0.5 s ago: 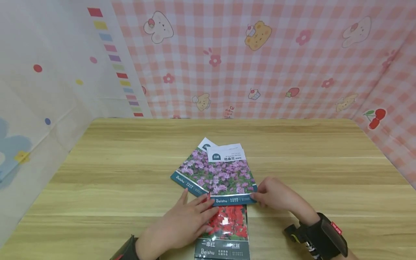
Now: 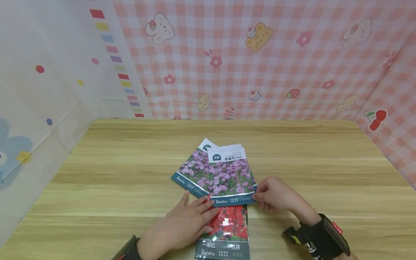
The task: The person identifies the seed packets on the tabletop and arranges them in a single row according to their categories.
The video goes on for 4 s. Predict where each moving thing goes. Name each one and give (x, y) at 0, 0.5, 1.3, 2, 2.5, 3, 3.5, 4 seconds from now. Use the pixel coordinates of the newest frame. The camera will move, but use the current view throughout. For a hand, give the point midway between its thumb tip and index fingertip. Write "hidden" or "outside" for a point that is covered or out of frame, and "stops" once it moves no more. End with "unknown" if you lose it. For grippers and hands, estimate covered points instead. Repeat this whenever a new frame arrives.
purple flower seed packet: (231, 175) (229, 173) (227, 172) (219, 166) (214, 161) (203, 157) (201, 155) (174, 161)
left hand: (216, 216) (204, 202) (204, 188) (197, 174) (191, 169) (180, 165) (180, 163) (155, 167)
right hand: (252, 198) (250, 188) (244, 187) (241, 190) (235, 193) (232, 187) (271, 198) (249, 198)

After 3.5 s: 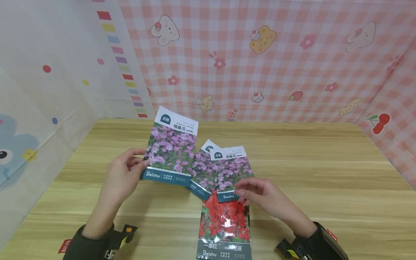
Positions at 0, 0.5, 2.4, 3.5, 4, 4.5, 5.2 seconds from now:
purple flower seed packet: (172, 147) (143, 153) (118, 177) stops
left hand: (149, 155) (123, 159) (92, 179) (123, 167) (154, 171) (177, 182) (197, 194)
right hand: (235, 186) (216, 187) (178, 229) (199, 198) (223, 172) (236, 165) (245, 168)

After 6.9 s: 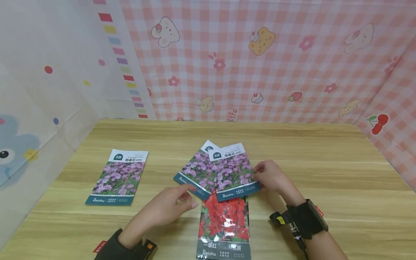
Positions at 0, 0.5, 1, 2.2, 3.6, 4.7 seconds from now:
purple flower seed packet: (233, 172) (230, 163) (214, 167) (195, 164) (163, 172) (149, 185)
left hand: (198, 193) (195, 191) (192, 184) (174, 172) (143, 177) (127, 195)
right hand: (250, 174) (248, 167) (235, 171) (216, 181) (203, 208) (201, 205)

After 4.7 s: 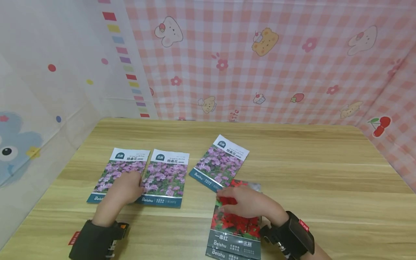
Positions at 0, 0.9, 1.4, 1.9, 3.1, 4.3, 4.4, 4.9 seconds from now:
left hand: (145, 187) (178, 192) unknown
right hand: (217, 199) (217, 199) (218, 198) (219, 197) (221, 185) (235, 172) stops

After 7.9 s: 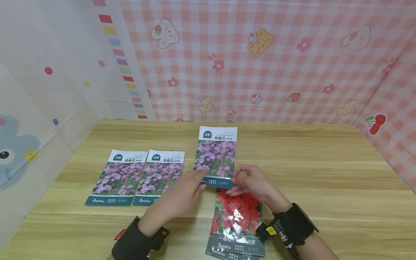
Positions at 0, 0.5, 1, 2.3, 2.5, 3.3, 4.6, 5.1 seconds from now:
purple flower seed packet: (216, 157) (208, 156) (206, 157) (195, 167) (194, 169) (201, 179) stops
stack of red flower seed packets: (237, 218) (237, 218) (237, 218) (237, 217) (237, 217) (252, 203) stops
left hand: (205, 176) (186, 158) (183, 159) (174, 168) (174, 170) (182, 174) (195, 194) (195, 195)
right hand: (231, 177) (228, 177) (226, 179) (215, 194) (216, 198) (232, 184) (218, 203) (217, 202)

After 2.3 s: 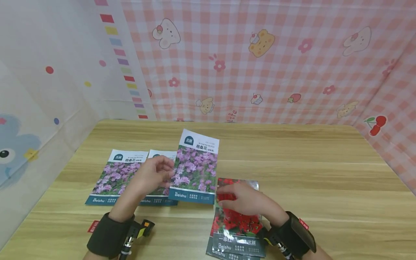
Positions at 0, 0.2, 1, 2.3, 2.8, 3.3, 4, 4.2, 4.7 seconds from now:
purple flower seed packet: (196, 167) (194, 169) (201, 179) (203, 181) (203, 180) stops
stack of red flower seed packets: (238, 217) (238, 217) (253, 203) stops
left hand: (174, 168) (174, 170) (183, 174) (195, 194) (195, 195) (196, 194) (222, 210) (227, 218) (230, 241)
right hand: (216, 194) (216, 198) (232, 184) (218, 203) (218, 202) (219, 195) (252, 164) (258, 163) (266, 168)

